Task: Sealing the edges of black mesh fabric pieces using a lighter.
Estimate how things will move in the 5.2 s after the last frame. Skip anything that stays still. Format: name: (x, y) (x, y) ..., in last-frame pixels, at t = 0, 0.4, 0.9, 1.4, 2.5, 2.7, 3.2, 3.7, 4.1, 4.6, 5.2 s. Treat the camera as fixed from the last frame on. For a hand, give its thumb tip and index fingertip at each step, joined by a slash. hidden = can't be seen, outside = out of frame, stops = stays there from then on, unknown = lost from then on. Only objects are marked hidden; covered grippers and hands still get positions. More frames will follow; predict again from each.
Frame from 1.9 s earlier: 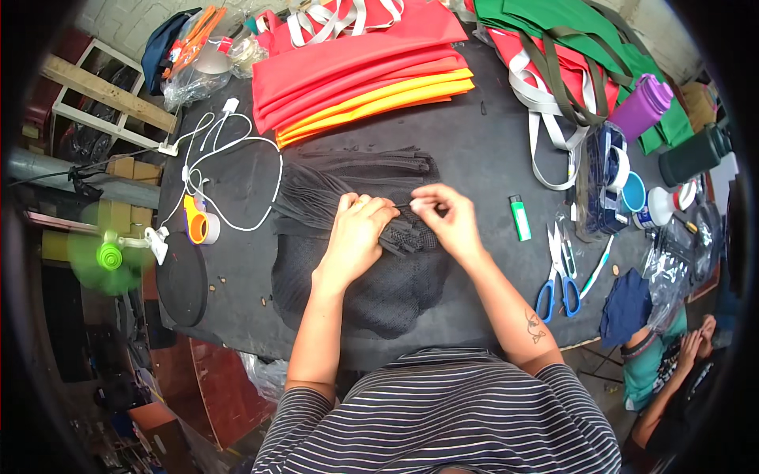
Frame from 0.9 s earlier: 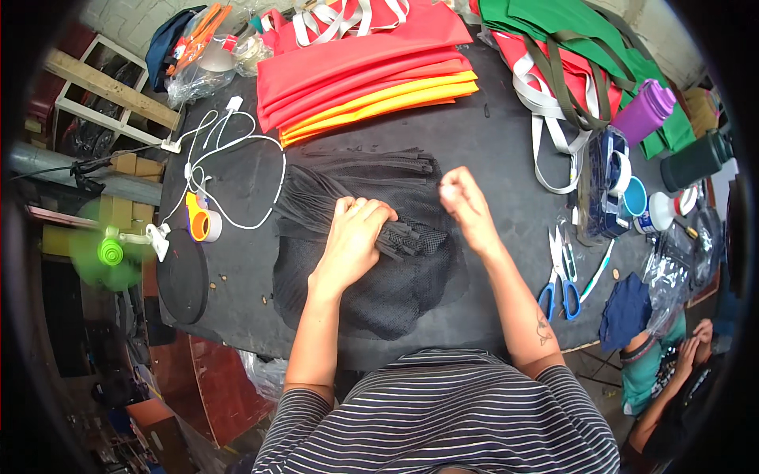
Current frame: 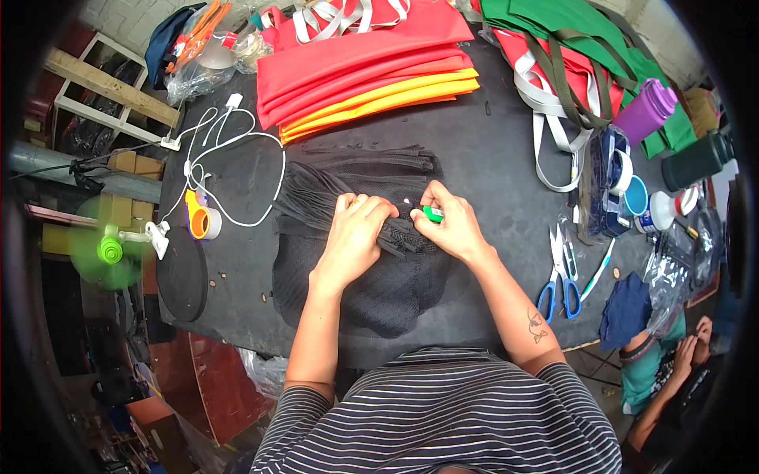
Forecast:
green lighter: (431, 214) (420, 212) (445, 195) (445, 203) (442, 192) (444, 189) (450, 207) (446, 221) (441, 222) (432, 190) (438, 193)
left hand: (370, 230)/(392, 215) (373, 230)/(394, 217) (376, 227)/(396, 217) (376, 225)/(404, 194) (379, 229)/(396, 218) (384, 224)/(398, 216) (379, 231)/(396, 220) (378, 232)/(394, 220) (378, 236)/(393, 224) (375, 236)/(400, 212) (375, 232)/(395, 216)
right hand: (414, 216)/(432, 207) (402, 214)/(412, 212) (430, 203)/(442, 185) (425, 207)/(433, 194) (430, 196)/(438, 182) (433, 196)/(440, 184) (418, 212)/(428, 203) (421, 216)/(424, 212) (420, 214)/(425, 210) (418, 197)/(428, 184) (415, 193)/(417, 182)

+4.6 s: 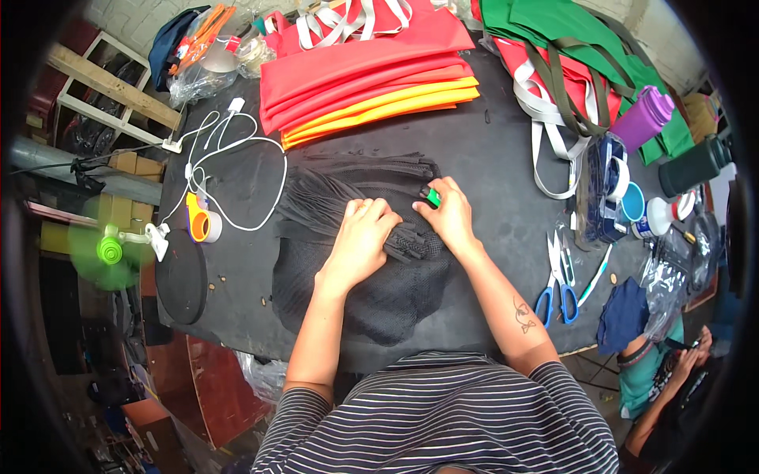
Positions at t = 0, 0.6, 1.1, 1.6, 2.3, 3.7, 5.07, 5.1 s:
green lighter: (432, 197) (438, 200) (432, 196) (438, 178) (434, 222) (433, 183) (429, 206) (431, 207)
left hand: (375, 241)/(400, 217) (375, 237)/(395, 221) (378, 235)/(396, 212) (376, 230)/(394, 203) (377, 236)/(391, 225) (381, 230)/(395, 212) (377, 230)/(397, 205) (377, 230)/(397, 205)
right hand: (417, 203)/(428, 191) (415, 199)/(417, 188) (420, 199)/(422, 185) (417, 179)/(430, 174) (416, 216)/(421, 212) (415, 185)/(427, 175) (413, 208)/(427, 195) (413, 208)/(427, 195)

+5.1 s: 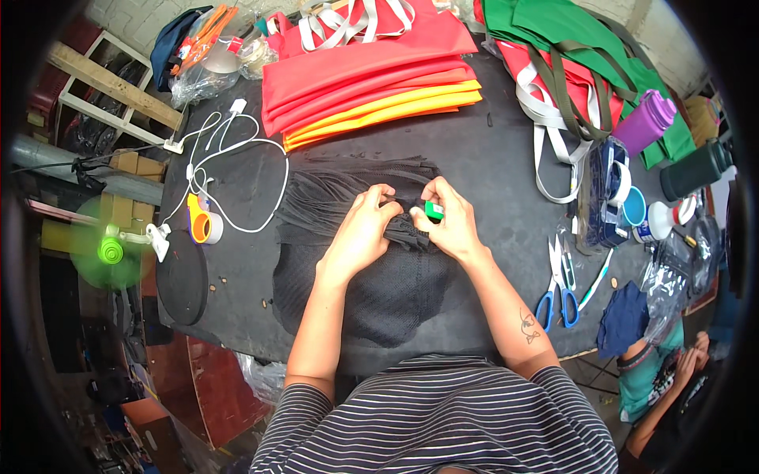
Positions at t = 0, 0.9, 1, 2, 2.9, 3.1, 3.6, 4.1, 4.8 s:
green lighter: (433, 211) (445, 192) (443, 196) (437, 211) (437, 206) (450, 195) (437, 220) (440, 189) (440, 208)
right hand: (415, 212)/(429, 199) (425, 192)/(432, 185) (422, 194)/(427, 187) (412, 206)/(415, 199) (413, 205)/(416, 197) (433, 189)/(433, 179) (427, 217)/(413, 207) (421, 188)/(426, 179) (417, 206)/(417, 200)

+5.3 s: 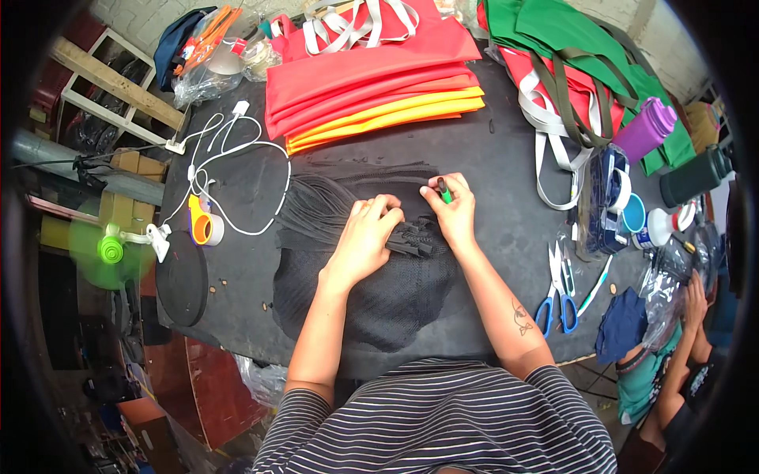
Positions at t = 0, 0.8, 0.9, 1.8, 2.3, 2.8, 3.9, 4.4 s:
green lighter: (445, 192) (436, 188) (436, 191) (445, 193) (450, 178) (429, 195) (431, 207) (464, 172)
left hand: (381, 240)/(399, 221) (381, 239)/(397, 221) (381, 239)/(397, 222) (379, 238)/(400, 216) (379, 238)/(398, 214) (378, 243)/(396, 218) (379, 238)/(398, 197) (378, 239)/(395, 216)
right hand: (422, 190)/(429, 183) (419, 191)/(424, 184) (418, 191)/(421, 183) (423, 187)/(427, 181) (432, 170)/(438, 170) (409, 199)/(408, 189) (410, 213)/(406, 204) (442, 170)/(450, 166)

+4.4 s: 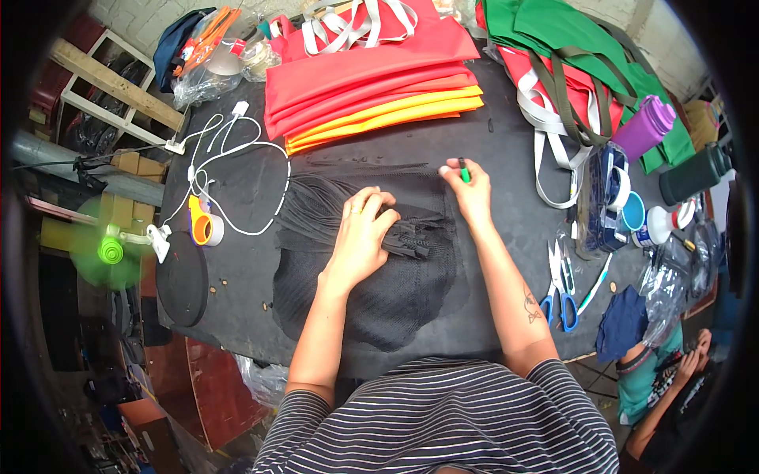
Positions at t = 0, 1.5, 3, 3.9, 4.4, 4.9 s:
green lighter: (464, 172) (436, 184) (423, 178) (438, 183) (432, 183) (433, 192)
right hand: (442, 169)/(449, 165) (413, 187)/(412, 181) (408, 183)/(400, 170) (417, 192)/(422, 181) (417, 188)/(420, 176) (413, 200)/(413, 188)

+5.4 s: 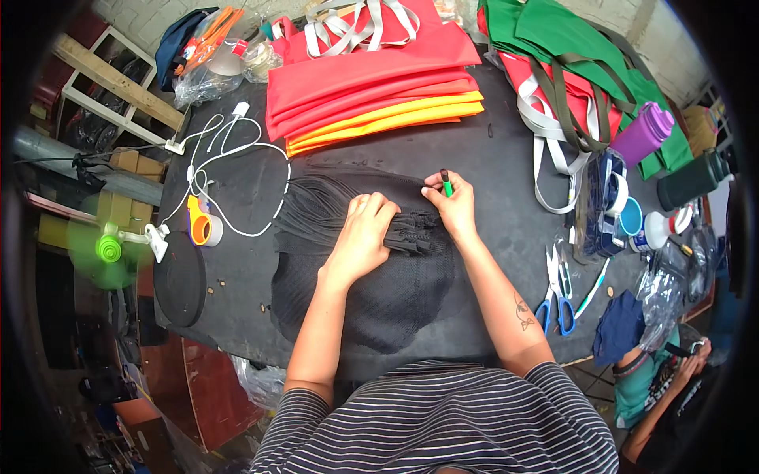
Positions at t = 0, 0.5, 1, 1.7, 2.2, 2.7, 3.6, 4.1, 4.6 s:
green lighter: (447, 184) (442, 191) (459, 181) (439, 184) (439, 186) (446, 185) (442, 186) (439, 201) (460, 183)
right hand: (424, 189)/(429, 182) (416, 195)/(419, 178) (439, 181)/(440, 175) (420, 189)/(424, 179) (415, 198)/(413, 185) (422, 190)/(420, 186) (421, 189)/(423, 187) (416, 209)/(416, 203) (443, 181)/(445, 185)

